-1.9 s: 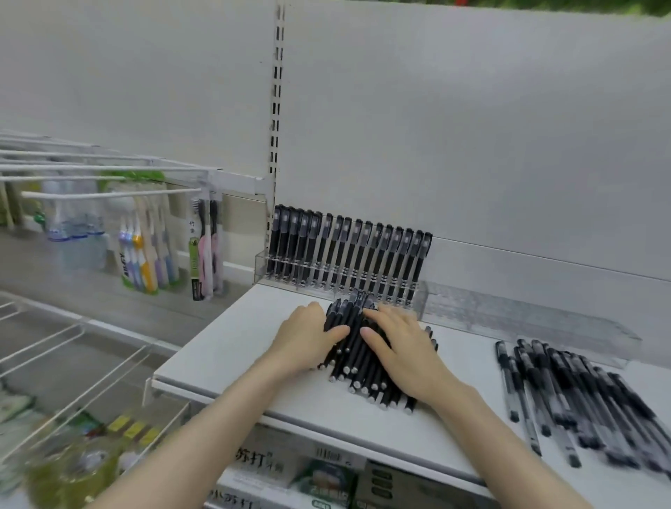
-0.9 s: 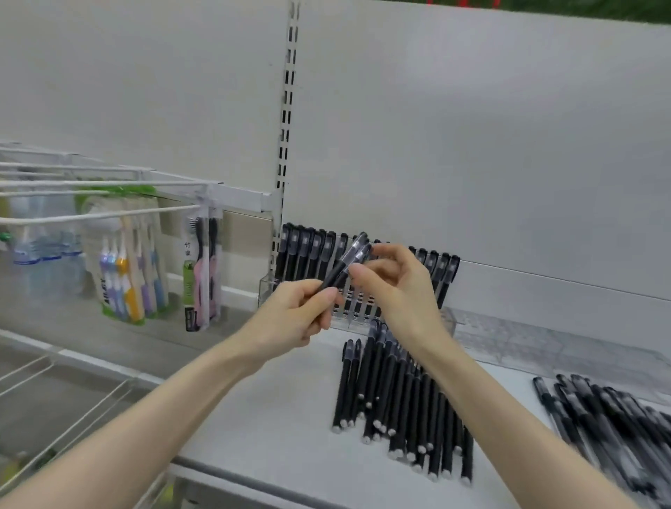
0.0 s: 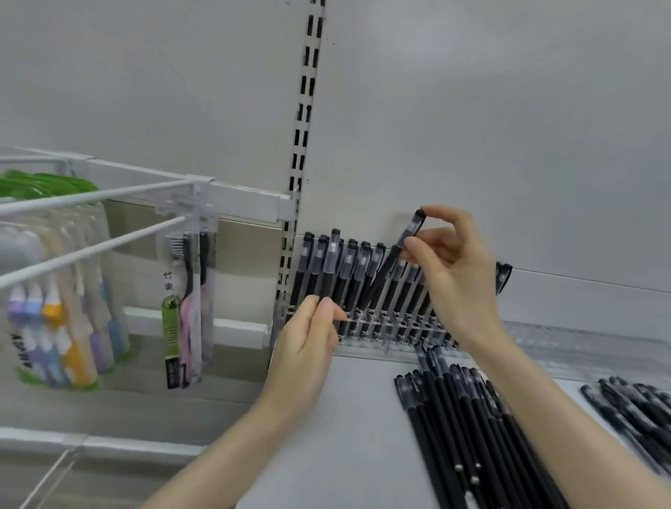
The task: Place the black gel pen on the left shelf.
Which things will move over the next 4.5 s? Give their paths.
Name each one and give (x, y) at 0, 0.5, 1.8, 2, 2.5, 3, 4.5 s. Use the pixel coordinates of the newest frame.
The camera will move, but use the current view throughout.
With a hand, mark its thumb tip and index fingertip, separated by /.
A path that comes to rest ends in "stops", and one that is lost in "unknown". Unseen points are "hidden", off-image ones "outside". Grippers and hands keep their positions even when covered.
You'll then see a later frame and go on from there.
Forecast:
black gel pen: (391, 260) (375, 284) (376, 287) (376, 287) (376, 287) (376, 287) hidden
black gel pen: (326, 278) (341, 284) (417, 264) (404, 272) (394, 286) (397, 294) hidden
left hand: (326, 297)/(341, 322) (337, 301)/(351, 322) (369, 358)/(367, 323) (368, 362)/(365, 325) (369, 365)/(365, 328) (372, 352)/(366, 342) (482, 404)/(473, 405)
right hand: (408, 239)/(418, 212) (387, 262)/(391, 239) (430, 243)/(448, 216) (413, 255)/(427, 229) (396, 266)/(394, 246) (410, 270)/(407, 257) (518, 374)/(495, 337)

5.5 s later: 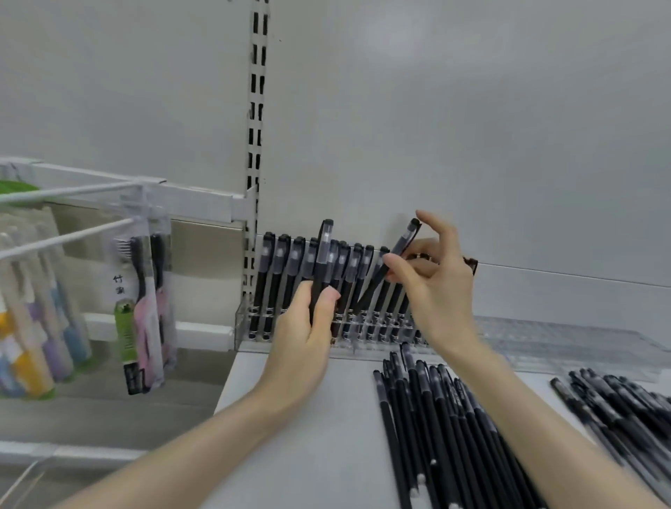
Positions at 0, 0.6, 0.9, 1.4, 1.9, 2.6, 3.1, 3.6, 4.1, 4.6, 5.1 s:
black gel pen: (386, 267) (361, 287) hidden hidden hidden hidden hidden hidden hidden hidden hidden
black gel pen: (319, 271) (330, 276) (346, 284) (365, 289) (400, 270) (379, 283) (381, 292) hidden hidden hidden hidden
black gel pen: (321, 289) (332, 290) (344, 297) (351, 295) (333, 283) (333, 284) (336, 285) (366, 297) (401, 283) (402, 278) (399, 295)
left hand: (329, 282)/(334, 299) (333, 294)/(322, 321) (350, 302)/(348, 321) (354, 311)/(357, 331) (336, 296)/(328, 318) (336, 297)/(322, 324) (333, 299)/(332, 318) (361, 321)/(367, 321) (366, 336)/(363, 319) (370, 350)/(371, 319) (367, 350)/(363, 324)
right hand: (385, 252)/(414, 212) (367, 271)/(363, 245) (370, 273)/(370, 249) (378, 281)/(380, 243) (409, 248)/(428, 219) (383, 267)/(388, 237) (376, 276)/(376, 248) (386, 271)/(385, 259) (412, 257)/(425, 230) (407, 257)/(418, 231) (396, 274)/(392, 249)

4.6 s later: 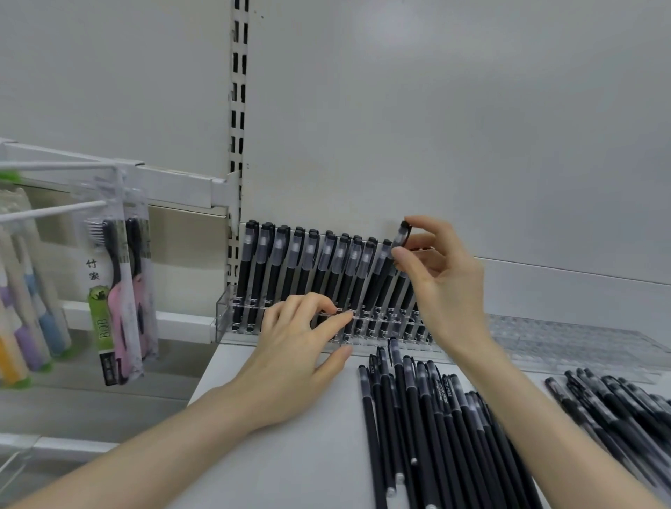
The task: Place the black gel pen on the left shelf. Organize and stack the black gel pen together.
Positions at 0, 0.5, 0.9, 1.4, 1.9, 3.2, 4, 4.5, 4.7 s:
black gel pen: (387, 269) (386, 288) (399, 293) hidden hidden hidden hidden hidden hidden
black gel pen: hidden hidden hidden hidden (386, 381) (414, 269) (392, 284) (392, 286) hidden
black gel pen: hidden hidden hidden hidden (379, 393) (364, 274) (356, 281) (379, 295) (393, 296)
pile of black gel pens: (424, 430) (424, 430) (424, 430) (421, 439) (421, 447) (447, 442) stops
left hand: (353, 343)/(357, 312) (350, 343)/(349, 318) (363, 352)/(349, 347) (428, 406)/(376, 381) (386, 388)/(369, 413) (354, 294)/(359, 314) (349, 301)/(354, 309) (367, 317)/(377, 321) (380, 330)/(390, 326)
right hand: (393, 248)/(404, 219) (383, 266)/(379, 240) (401, 272)/(398, 252) (429, 388)/(410, 354) (430, 392)/(411, 366) (424, 239)/(440, 220) (406, 264)/(399, 235) (403, 268)/(403, 245) (407, 276)/(409, 245)

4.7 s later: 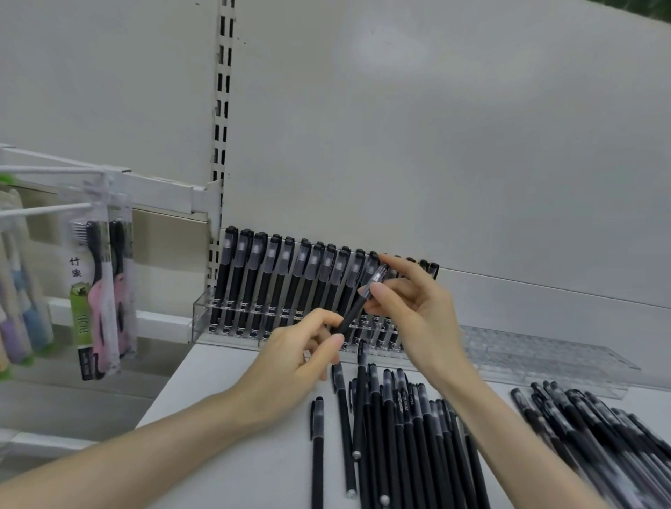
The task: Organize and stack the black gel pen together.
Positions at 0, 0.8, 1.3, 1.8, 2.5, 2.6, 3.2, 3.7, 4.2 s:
black gel pen: (359, 302) (383, 282) (379, 288) (374, 293) hidden hidden hidden hidden hidden
black gel pen: hidden hidden hidden hidden hidden hidden (346, 397) (414, 382) (394, 289)
black gel pen: hidden hidden hidden hidden hidden hidden (312, 453) (351, 484) (327, 368)
black gel pen: hidden hidden hidden hidden hidden hidden (350, 390) (410, 356) (382, 272)
pile of black gel pens: (398, 441) (398, 441) (398, 441) (398, 441) (413, 454) (409, 454) (398, 457) (409, 448) (409, 448)
left hand: (344, 334)/(353, 330) (341, 350)/(342, 326) (343, 350)/(343, 329) (344, 342)/(340, 332) (404, 420)/(350, 383) (401, 425)/(339, 388) (353, 405)/(343, 424) (408, 396)/(407, 411) (375, 307)/(377, 326)
right hand: (373, 283)/(376, 254) (393, 263)/(400, 239) (391, 268)/(392, 249) (383, 277)/(380, 256) (415, 377)/(406, 363) (408, 402)/(397, 371) (410, 414)/(394, 382) (435, 361)/(433, 333) (402, 270)/(425, 237)

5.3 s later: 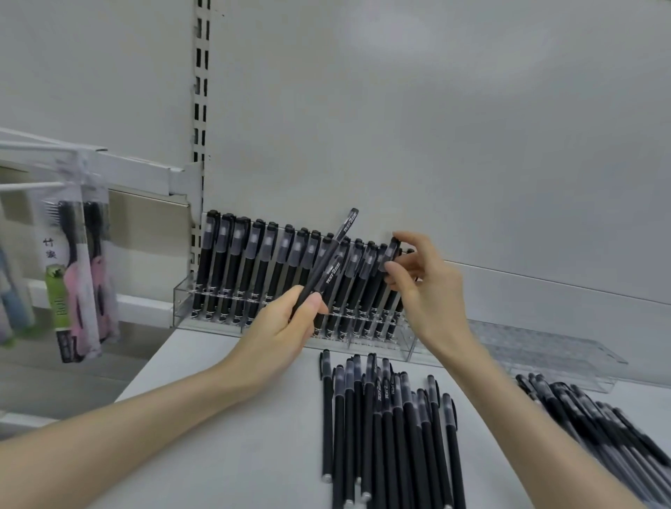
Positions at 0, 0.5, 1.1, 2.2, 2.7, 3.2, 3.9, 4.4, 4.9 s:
black gel pen: (319, 297) (323, 299) (340, 297) (405, 269) (390, 281) hidden hidden hidden hidden
black gel pen: (328, 255) (341, 256) (355, 273) (339, 266) (348, 276) (364, 290) (372, 296) (431, 265) (406, 288)
left hand: (318, 290)/(327, 310) (325, 296)/(329, 317) (338, 309)/(342, 328) (323, 298)/(334, 303) (331, 303)/(331, 320) (343, 316)/(341, 328) (354, 336)/(356, 348) (353, 348)/(351, 322) (354, 347)/(351, 320)
right hand: (388, 263)/(387, 234) (391, 259)/(389, 238) (358, 282)/(368, 267) (415, 239)/(427, 225) (400, 261)/(401, 241) (383, 272)/(392, 252) (380, 283)/(389, 241) (437, 243)/(469, 220) (406, 267)/(420, 244)

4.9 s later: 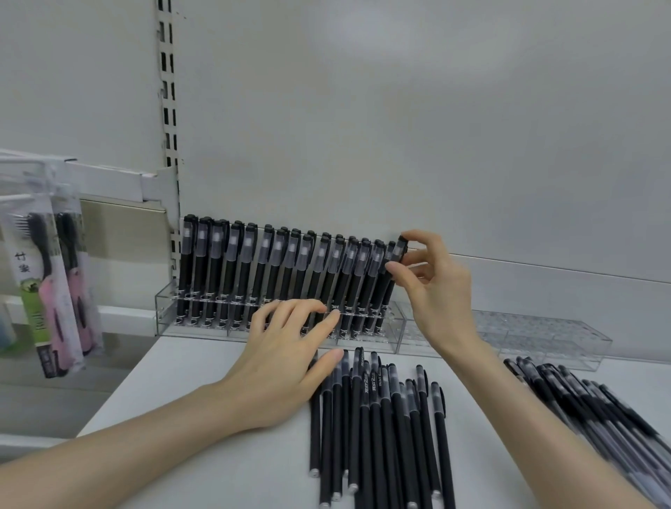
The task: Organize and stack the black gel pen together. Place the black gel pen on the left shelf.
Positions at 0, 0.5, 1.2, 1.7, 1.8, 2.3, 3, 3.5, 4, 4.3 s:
black gel pen: hidden hidden hidden hidden hidden (324, 382) (419, 262) (407, 263) (397, 279) (396, 286)
black gel pen: hidden hidden hidden hidden hidden (316, 411) (330, 285) stops
pile of black gel pens: (376, 428) (376, 428) (376, 428) (362, 437) (362, 438) (384, 438) stops
left hand: (339, 342)/(337, 316) (339, 342)/(335, 318) (377, 385)/(343, 365) (358, 401)/(321, 397) (354, 399)/(328, 412) (342, 375)/(346, 395) (342, 282)/(346, 300) (328, 292)/(337, 309) (327, 298)/(342, 309) (325, 297)/(343, 309)
right hand: (387, 260)/(399, 235) (385, 270)/(387, 244) (396, 340)/(391, 333) (376, 387)/(364, 356) (376, 387)/(364, 356) (390, 374)/(376, 344) (429, 239)/(448, 210) (416, 242)/(426, 213) (409, 262)/(409, 238) (404, 271)/(401, 248)

